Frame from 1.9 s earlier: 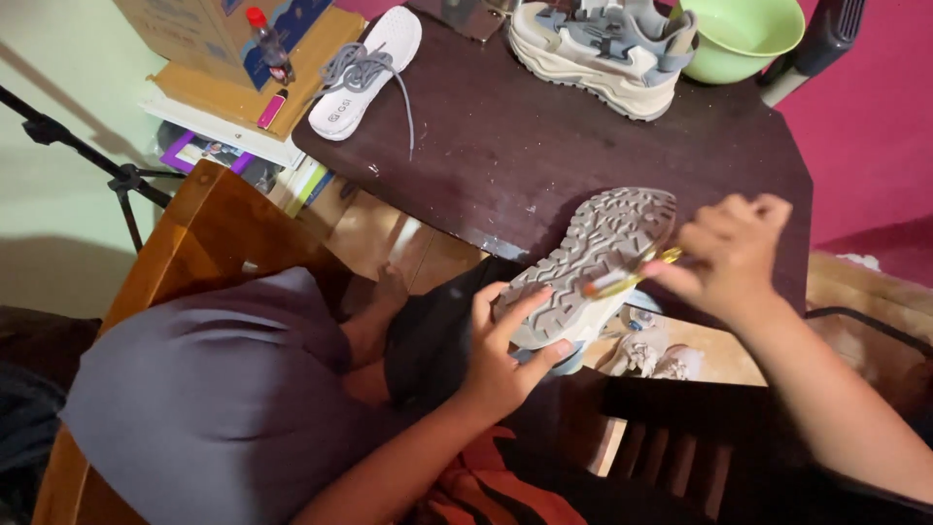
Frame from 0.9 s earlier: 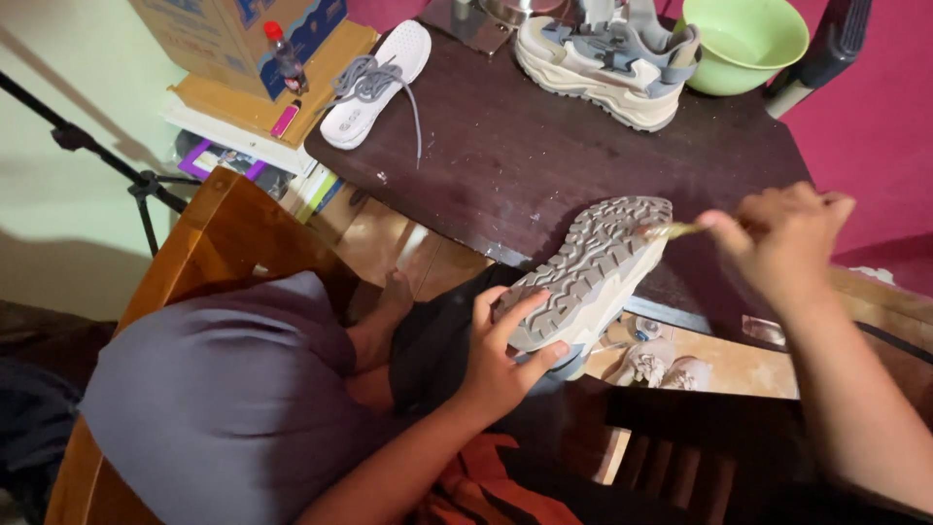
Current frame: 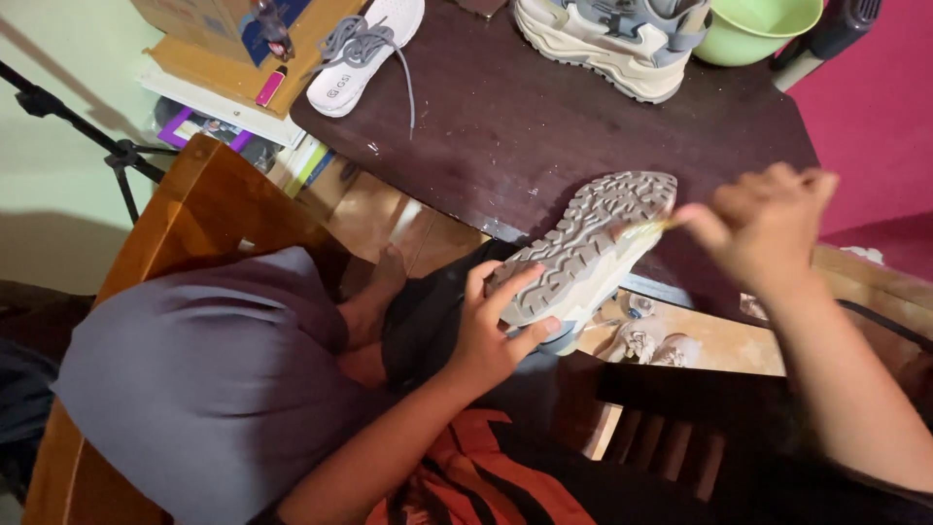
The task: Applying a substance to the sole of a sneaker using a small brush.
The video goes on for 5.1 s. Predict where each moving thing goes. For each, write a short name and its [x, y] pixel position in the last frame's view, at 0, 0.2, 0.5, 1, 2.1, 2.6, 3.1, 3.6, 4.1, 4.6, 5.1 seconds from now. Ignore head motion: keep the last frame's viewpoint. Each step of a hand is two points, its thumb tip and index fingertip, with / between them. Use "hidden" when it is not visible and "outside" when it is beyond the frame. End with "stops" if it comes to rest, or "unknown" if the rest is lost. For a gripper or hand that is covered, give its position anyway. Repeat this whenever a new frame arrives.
yellow toothbrush: [663, 225] [656, 222] [656, 221] [671, 202] [689, 193] [691, 176] [687, 192] [696, 181] [655, 212] [639, 216] [620, 246]
right hand: [675, 222]/[722, 224] [661, 218]/[707, 231] [670, 211]/[712, 219] [683, 192]/[724, 212] [697, 186]/[737, 220] [700, 173]/[733, 203] [695, 189]/[732, 216] [703, 178]/[735, 200] [665, 213]/[702, 220] [642, 220]/[679, 230] [640, 246]/[670, 236]

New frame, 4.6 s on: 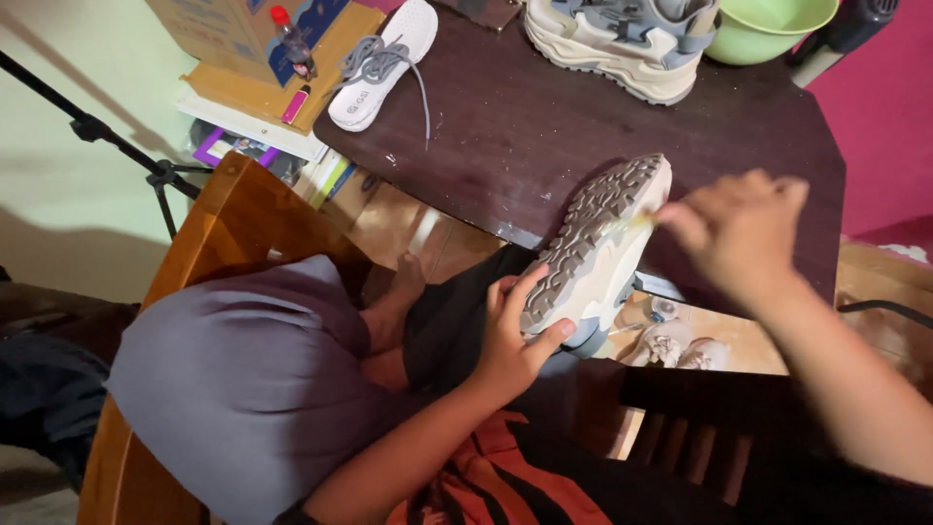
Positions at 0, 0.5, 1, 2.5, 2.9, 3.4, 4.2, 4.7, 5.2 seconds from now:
white and grey sneaker: [599, 254] [596, 253] [588, 250] [583, 236] [581, 238] [582, 238] [587, 224] stops
yellow toothbrush: [649, 217] [630, 247] [661, 193] [617, 250] [633, 215] [627, 198] [625, 201] [573, 256] [607, 238]
left hand: [568, 328]/[544, 271] [564, 326]/[543, 270] [554, 316]/[533, 266] [529, 290]/[517, 253] [523, 302]/[523, 256] [525, 302]/[525, 257] [529, 278]/[517, 246] [522, 283]/[511, 244] [524, 287]/[511, 244]
right hand: [651, 220]/[690, 229] [650, 247]/[681, 235] [682, 208]/[694, 214] [622, 281]/[632, 264] [671, 229]/[661, 213] [681, 235]/[653, 217] [672, 250]/[645, 219] [633, 291]/[602, 266] [672, 275]/[632, 248]

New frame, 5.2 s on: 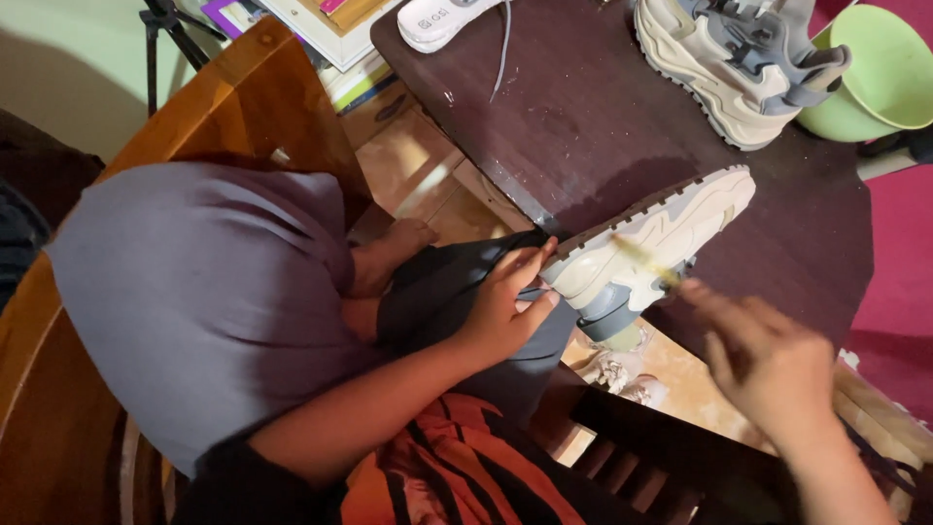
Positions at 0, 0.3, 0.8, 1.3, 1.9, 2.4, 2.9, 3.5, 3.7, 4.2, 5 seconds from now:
yellow toothbrush: [659, 270] [669, 265] [641, 278] [674, 260] [671, 251] [682, 251] [695, 239] [679, 248] [659, 267] [729, 206] [715, 224]
left hand: [555, 290]/[555, 240] [565, 283]/[571, 233] [569, 283]/[582, 237] [566, 291]/[575, 232] [570, 291]/[569, 240] stops
right hand: [712, 329]/[686, 290] [730, 316]/[701, 285] [697, 320]/[669, 291] [710, 307]/[696, 278] [701, 304]/[690, 291] [723, 297]/[701, 279] [721, 299]/[704, 271] [722, 304]/[709, 269] [709, 315]/[697, 284] [738, 268]/[735, 239] [738, 287]/[724, 261]

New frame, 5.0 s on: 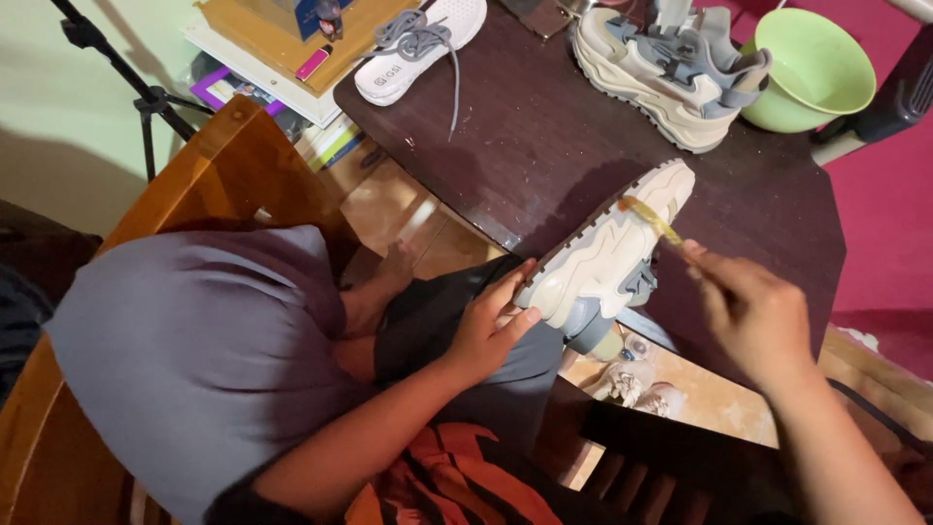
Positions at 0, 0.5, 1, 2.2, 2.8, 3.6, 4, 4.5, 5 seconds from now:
white and grey sneaker: [606, 254] [607, 256] [609, 254] [605, 258] [597, 255] [552, 270] stops
yellow toothbrush: [665, 230] [612, 281] [661, 239] [690, 229] [702, 274] [575, 254] [622, 230] [621, 244] [592, 275]
left hand: [536, 310]/[533, 265] [537, 312]/[534, 267] [537, 314]/[534, 269] [538, 297]/[522, 253] [533, 287]/[516, 271] [486, 276]/[483, 264] [484, 290]/[484, 272] [482, 286]/[483, 271] [484, 294]/[483, 278]
right hand: [696, 287]/[678, 264] [671, 313]/[656, 303] [695, 291]/[684, 270] [726, 256]/[718, 242] [696, 313]/[709, 290] [598, 292]/[593, 270] [633, 268]/[632, 251] [621, 277]/[636, 285] [614, 306]/[618, 288]

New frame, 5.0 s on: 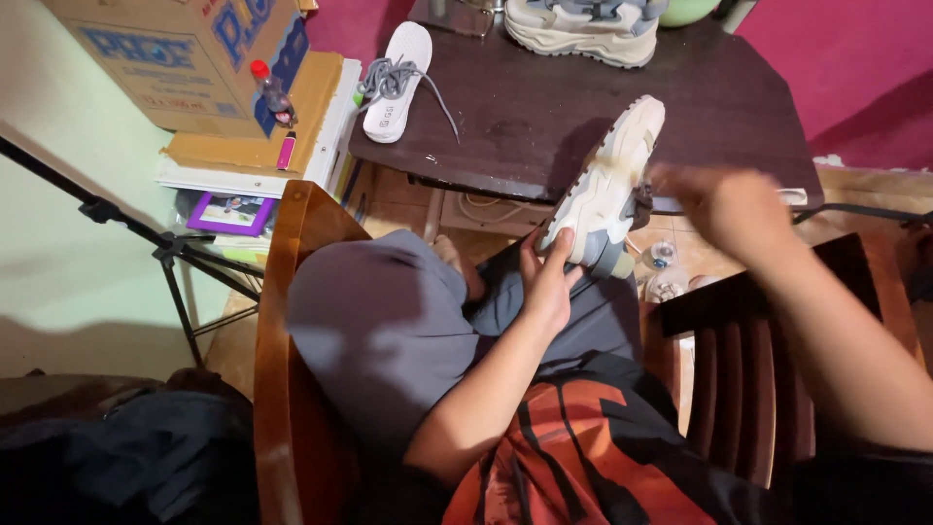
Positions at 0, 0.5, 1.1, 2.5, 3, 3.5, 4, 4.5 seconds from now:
white and grey sneaker: [608, 187] [610, 189] [618, 192] [634, 194] [632, 198] [633, 198] [634, 200] [621, 198]
yellow toothbrush: [639, 175] [639, 193] [674, 147] [694, 165] [655, 264] [653, 267] [687, 192] [746, 115]
left hand: [566, 232]/[549, 229] [576, 243]/[553, 236] [595, 255]/[558, 239] [641, 282]/[580, 227] [638, 285]/[578, 228] [633, 286]/[577, 228] [633, 284]/[579, 230] [624, 275]/[570, 229]
right hand: [669, 186]/[662, 174] [667, 215]/[649, 197] [715, 181]/[680, 166] [727, 181]/[718, 174] [698, 242]/[698, 245] [693, 247]/[685, 246] [719, 197]/[715, 185] [761, 140]/[752, 128]

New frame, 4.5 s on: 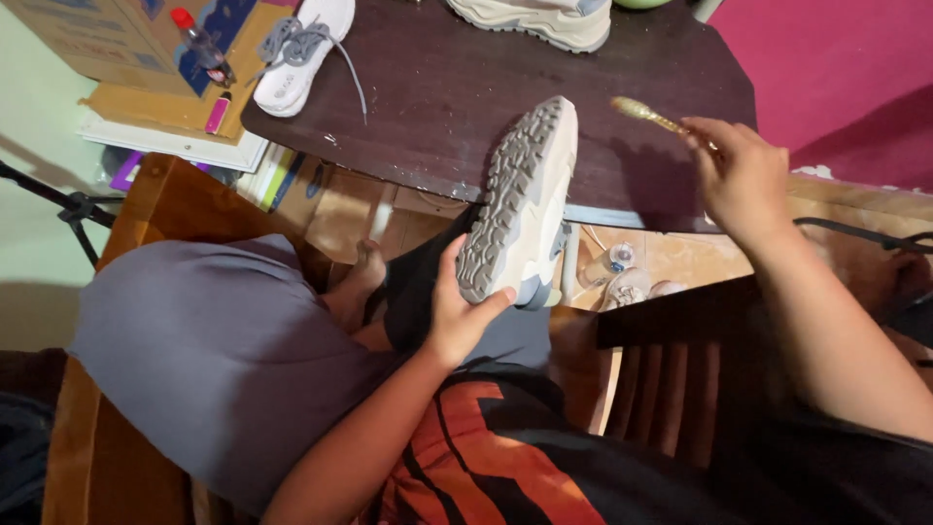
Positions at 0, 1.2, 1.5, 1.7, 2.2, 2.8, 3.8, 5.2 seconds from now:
yellow toothbrush: [665, 122] [619, 124] [616, 135] [601, 157] [604, 166] [651, 147] [557, 247] [580, 230]
left hand: [512, 292]/[465, 234] [474, 276]/[457, 219] [485, 283]/[458, 217] [488, 286]/[459, 215] [496, 287]/[461, 219] [496, 298]/[455, 227] [519, 291]/[466, 226] [519, 288]/[465, 230]
right hand: [679, 154]/[670, 139] [656, 176]/[631, 154] [658, 182]/[634, 157] [655, 192]/[630, 167] [668, 194]/[633, 176] [697, 159]/[684, 152] [585, 237]/[600, 220] [608, 234]/[629, 228]

